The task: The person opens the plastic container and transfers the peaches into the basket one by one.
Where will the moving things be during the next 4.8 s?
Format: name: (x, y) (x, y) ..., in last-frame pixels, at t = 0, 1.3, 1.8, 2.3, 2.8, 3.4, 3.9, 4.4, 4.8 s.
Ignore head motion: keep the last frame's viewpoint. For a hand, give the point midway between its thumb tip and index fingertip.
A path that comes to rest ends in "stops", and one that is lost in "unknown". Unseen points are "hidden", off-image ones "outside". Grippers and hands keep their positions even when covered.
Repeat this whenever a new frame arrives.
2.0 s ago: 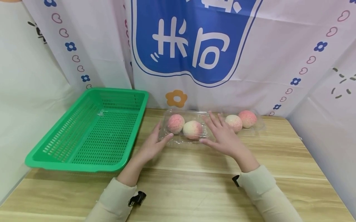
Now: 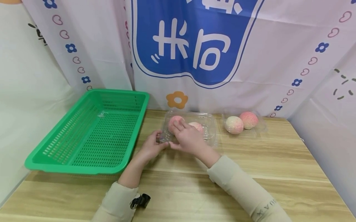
right hand: (165, 135) (165, 134) (166, 136) (189, 135) (204, 134) (204, 134) (206, 133) (206, 131) (207, 126)

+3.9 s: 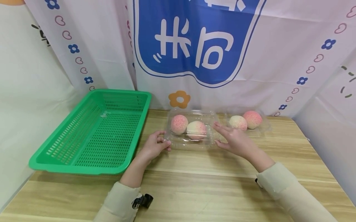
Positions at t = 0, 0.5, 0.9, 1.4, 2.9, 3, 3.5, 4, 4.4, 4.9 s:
clear plastic clamshell container: (192, 129) (192, 129) (192, 128) (192, 128) (194, 122) stops
right hand: (209, 133) (209, 131) (210, 125) (212, 115) (216, 93) (217, 93) (215, 101) (215, 116) (215, 124) (213, 130)

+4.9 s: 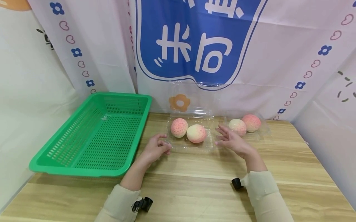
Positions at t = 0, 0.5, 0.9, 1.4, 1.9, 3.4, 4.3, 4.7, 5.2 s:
cream and pink peach: (196, 134) (196, 134) (196, 134) (196, 134) (196, 133) (204, 138) (198, 129) (197, 128) (196, 116)
left hand: (164, 140) (162, 136) (169, 130) (184, 130) (192, 130) (202, 136) (195, 128) (194, 127) (193, 115)

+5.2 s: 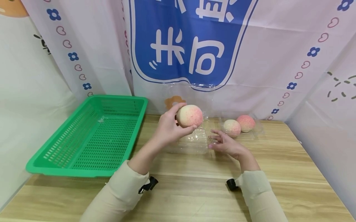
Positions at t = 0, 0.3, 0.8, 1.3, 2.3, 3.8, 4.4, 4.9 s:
cream and pink peach: (190, 117) (186, 112) (165, 96) (137, 83) (126, 99) (128, 119) stops
left hand: (187, 116) (183, 111) (162, 94) (135, 82) (124, 98) (126, 117) (126, 117) (129, 117)

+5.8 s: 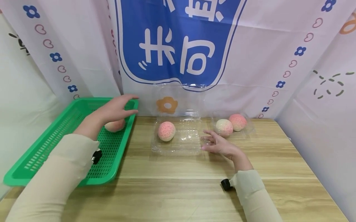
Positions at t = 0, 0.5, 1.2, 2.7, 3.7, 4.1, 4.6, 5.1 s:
pink and cream peach: (166, 131) (166, 131) (166, 131) (173, 134) (176, 133) (178, 131) (175, 127) (146, 126)
left hand: (134, 105) (159, 110) (177, 118) (173, 131) (176, 133) (178, 131) (176, 127) (147, 126)

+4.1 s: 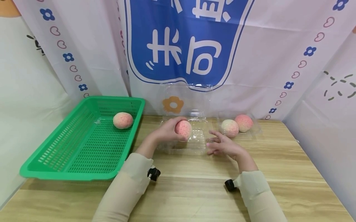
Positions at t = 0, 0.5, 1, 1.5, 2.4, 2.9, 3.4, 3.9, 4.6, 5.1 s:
clear plastic clamshell container: (185, 126) (184, 127) (187, 126) (196, 126) (218, 157) (231, 164) (241, 173) (248, 170) (261, 178) (261, 178)
pink and cream peach: (183, 130) (180, 126) (152, 124) (126, 118) (101, 111) (98, 112) (99, 117) (99, 123) (99, 131) (100, 131)
left hand: (183, 130) (181, 126) (153, 124) (128, 117) (103, 110) (100, 110) (101, 115) (100, 121) (100, 128) (101, 128)
right hand: (203, 137) (204, 137) (209, 135) (222, 135) (246, 145) (259, 149) (267, 148) (272, 149) (278, 150) (283, 148)

